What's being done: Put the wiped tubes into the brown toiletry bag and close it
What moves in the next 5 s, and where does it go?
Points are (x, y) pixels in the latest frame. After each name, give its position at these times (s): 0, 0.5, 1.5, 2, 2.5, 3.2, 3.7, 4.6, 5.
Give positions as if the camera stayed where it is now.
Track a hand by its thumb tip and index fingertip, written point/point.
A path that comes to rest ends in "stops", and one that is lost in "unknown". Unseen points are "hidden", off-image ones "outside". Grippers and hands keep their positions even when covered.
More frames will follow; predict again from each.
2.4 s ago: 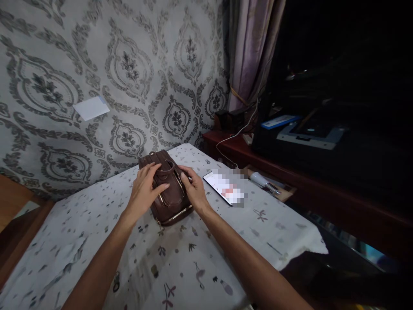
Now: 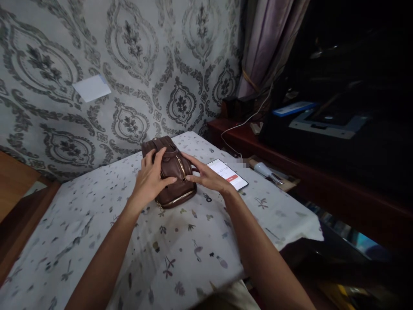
left hand: (174, 176)/(166, 148) (173, 176)/(166, 148) (172, 178)/(167, 151) (170, 178)/(167, 151) (171, 152)/(173, 144) (172, 142)/(168, 145) unknown
right hand: (184, 177)/(179, 152) (185, 177)/(180, 152) (184, 176)/(181, 152) (174, 174)/(183, 155) stops

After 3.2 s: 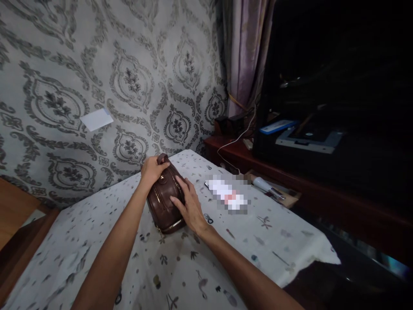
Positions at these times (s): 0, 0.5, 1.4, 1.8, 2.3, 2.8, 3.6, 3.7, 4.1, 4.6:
right hand: (173, 196)/(176, 176) (172, 196)/(172, 179) (173, 196)/(172, 178) (172, 196)/(172, 179) (173, 196)/(172, 178) (173, 196)/(172, 178) (172, 196)/(172, 178) (172, 197)/(172, 178) (168, 201)/(172, 179) (168, 207)/(171, 178)

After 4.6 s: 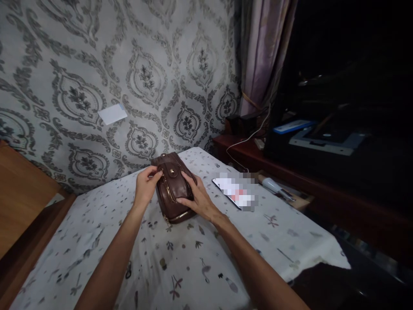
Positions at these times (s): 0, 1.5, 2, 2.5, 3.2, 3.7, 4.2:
left hand: (162, 172)/(162, 173) (178, 162)/(176, 165) (179, 164)/(178, 166) (181, 169)/(180, 171) (164, 174)/(163, 178) (163, 176)/(161, 182) (166, 181)/(164, 187)
right hand: (177, 198)/(181, 172) (186, 200)/(184, 185) (185, 200)/(183, 186) (185, 200)/(183, 186) (186, 200)/(181, 188) (185, 200)/(178, 193) (185, 200)/(179, 193)

